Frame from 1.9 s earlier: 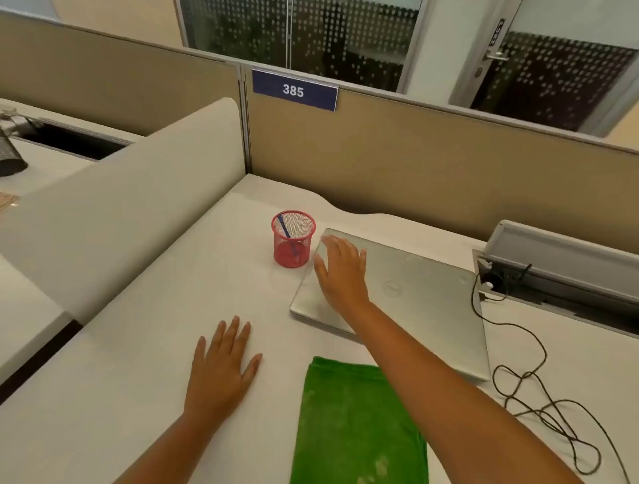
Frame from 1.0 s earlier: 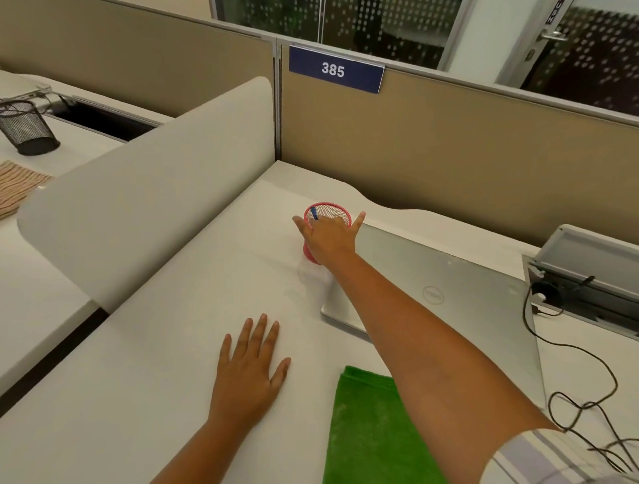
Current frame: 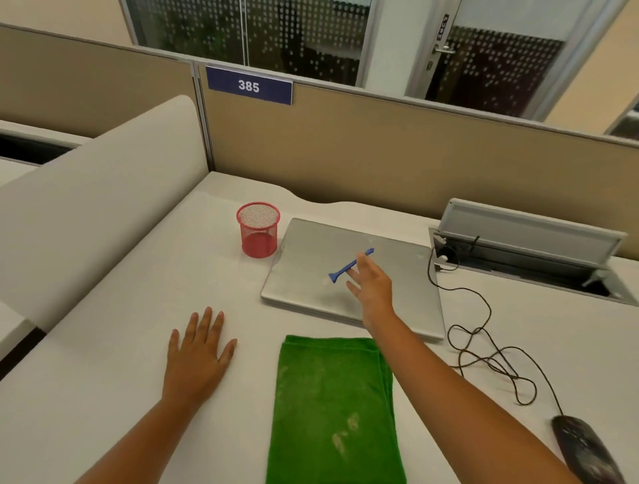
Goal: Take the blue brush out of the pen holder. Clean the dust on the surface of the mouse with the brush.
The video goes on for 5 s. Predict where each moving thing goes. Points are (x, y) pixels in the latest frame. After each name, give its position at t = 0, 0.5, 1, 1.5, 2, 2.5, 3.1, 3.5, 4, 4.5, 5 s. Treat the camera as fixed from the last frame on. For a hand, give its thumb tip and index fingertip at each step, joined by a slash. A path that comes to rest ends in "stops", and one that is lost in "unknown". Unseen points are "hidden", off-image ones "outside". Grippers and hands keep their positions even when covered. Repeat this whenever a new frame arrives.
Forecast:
small blue brush: (349, 266) (421, 340) (557, 386) outside outside outside outside outside outside outside outside
black wired mouse: (587, 452) (587, 452) (587, 452) (587, 452) (587, 452) (587, 452) (588, 461) (592, 469) outside outside outside
left hand: (232, 338)/(216, 308) (261, 358)/(245, 329) (429, 427)/(395, 366) outside/(453, 422) outside/(452, 425) outside/(573, 421) outside/(565, 408) outside/(572, 411) outside/(586, 459) outside outside
right hand: (356, 254)/(352, 257) (419, 321)/(411, 321) (534, 359)/(552, 356) outside outside outside outside outside outside outside outside

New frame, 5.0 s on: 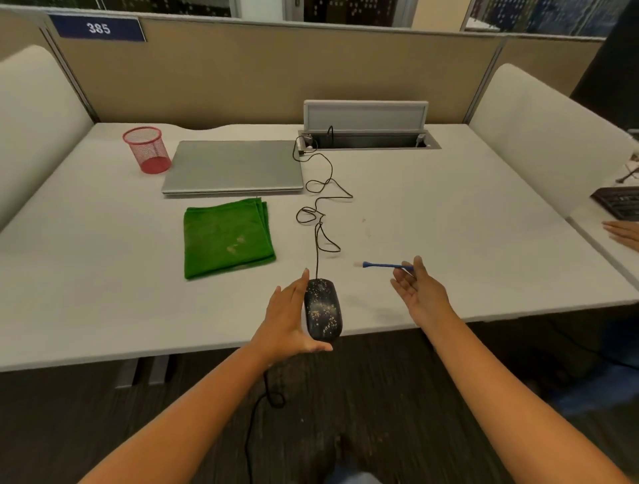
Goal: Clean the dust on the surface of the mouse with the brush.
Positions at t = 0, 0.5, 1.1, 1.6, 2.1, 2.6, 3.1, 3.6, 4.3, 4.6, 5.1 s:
small blue brush: (384, 265) (355, 292) (371, 309) (377, 311) (372, 314) (390, 310) (390, 320) (395, 333) (402, 333) (390, 332) (395, 329)
black wired mouse: (323, 309) (331, 345) (350, 364) (357, 367) (362, 365) (356, 364) (358, 370) (363, 373) (362, 376) (363, 371) (365, 368)
left hand: (336, 347)/(306, 267) (346, 392)/(318, 304) (367, 411)/(337, 320) (376, 417)/(343, 324) (379, 414)/(343, 321) (374, 413)/(339, 321) (377, 421)/(341, 328) (383, 425)/(347, 331) (379, 425)/(346, 333) (382, 420)/(348, 329) (383, 417)/(350, 325)
right hand: (414, 258)/(400, 266) (382, 266)/(371, 277) (393, 281)/(385, 290) (400, 289)/(394, 295) (387, 287)/(387, 295) (408, 286)/(406, 293) (412, 299)/(408, 304) (417, 310)/(416, 316) (422, 316)/(423, 323) (409, 325)/(411, 327) (414, 316)/(417, 319)

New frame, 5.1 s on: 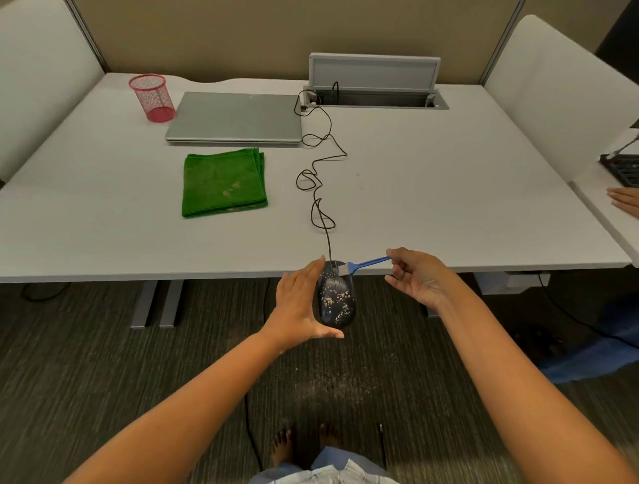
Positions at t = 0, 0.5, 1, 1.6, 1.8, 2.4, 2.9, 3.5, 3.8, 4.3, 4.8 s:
right hand: (384, 252)/(388, 255) (384, 258)/(388, 260) (389, 260)/(392, 261) (384, 260)/(387, 262) (391, 255)/(392, 258) (364, 244)/(374, 247) (365, 240)/(374, 242) (363, 241)/(375, 246) (364, 243)/(376, 249) (362, 242)/(374, 247) (378, 248)/(388, 252)

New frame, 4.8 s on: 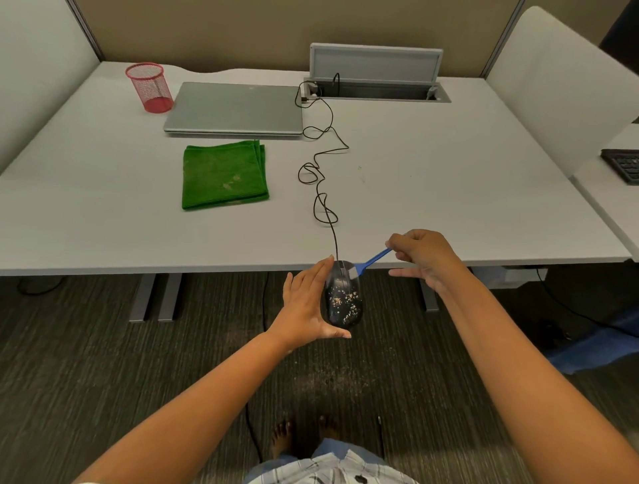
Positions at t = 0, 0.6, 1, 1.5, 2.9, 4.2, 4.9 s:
small blue brush: (373, 259) (371, 258) (376, 263) (382, 265) (374, 274) (375, 269) (388, 274)
left hand: (354, 334)/(331, 255) (358, 345)/(337, 266) (356, 347)/(333, 268) (354, 342)/(332, 261) stops
right hand: (382, 241)/(392, 246) (385, 244)/(392, 247) (391, 251)/(396, 253) (397, 254)/(402, 254) (388, 257)/(402, 261) (394, 259)/(399, 263) (406, 264)/(412, 266)

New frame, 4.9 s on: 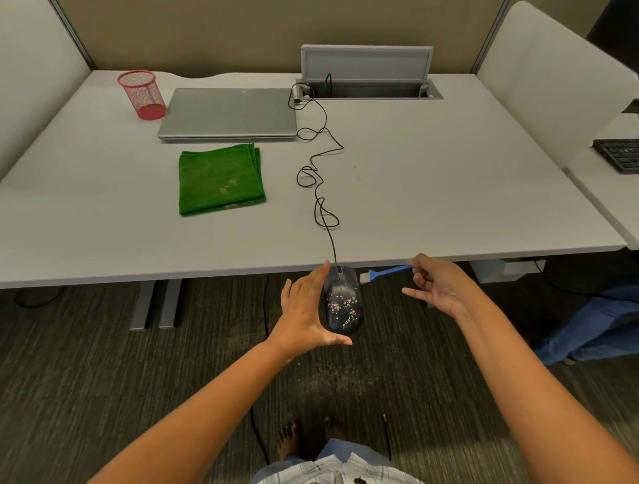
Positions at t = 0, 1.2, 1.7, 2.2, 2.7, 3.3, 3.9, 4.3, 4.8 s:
small blue brush: (387, 271) (365, 272) (364, 275) (384, 278) (383, 279) (384, 266) (374, 267) stops
right hand: (405, 261)/(411, 263) (382, 254)/(391, 258) (378, 257)/(393, 262) (403, 266)/(410, 269) (404, 268)/(407, 268) (404, 254)/(411, 255) (392, 254)/(396, 255) (387, 252)/(397, 255) (387, 246)/(399, 250)

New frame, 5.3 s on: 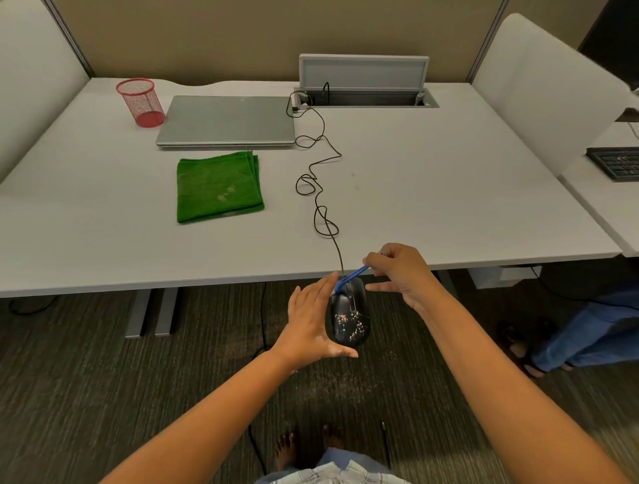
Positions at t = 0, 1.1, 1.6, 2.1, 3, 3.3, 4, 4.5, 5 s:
small blue brush: (351, 276) (381, 274) (385, 282) (384, 287) (380, 294) (381, 292) (376, 282) (373, 282) (372, 278)
black wired mouse: (349, 311) (338, 298) (339, 302) (339, 303) (343, 303) stops
left hand: (361, 354)/(339, 273) (353, 341)/(324, 260) (354, 344)/(323, 261) (353, 344)/(327, 263) (356, 343)/(328, 264) (359, 344)/(331, 263) stops
right hand: (361, 258)/(374, 262) (398, 259)/(405, 264) (402, 268)/(410, 271) (402, 272)/(407, 274) (397, 277)/(411, 283) (401, 279)/(405, 282) (393, 269)/(407, 275) (390, 265)/(405, 271) (389, 262)/(404, 268)

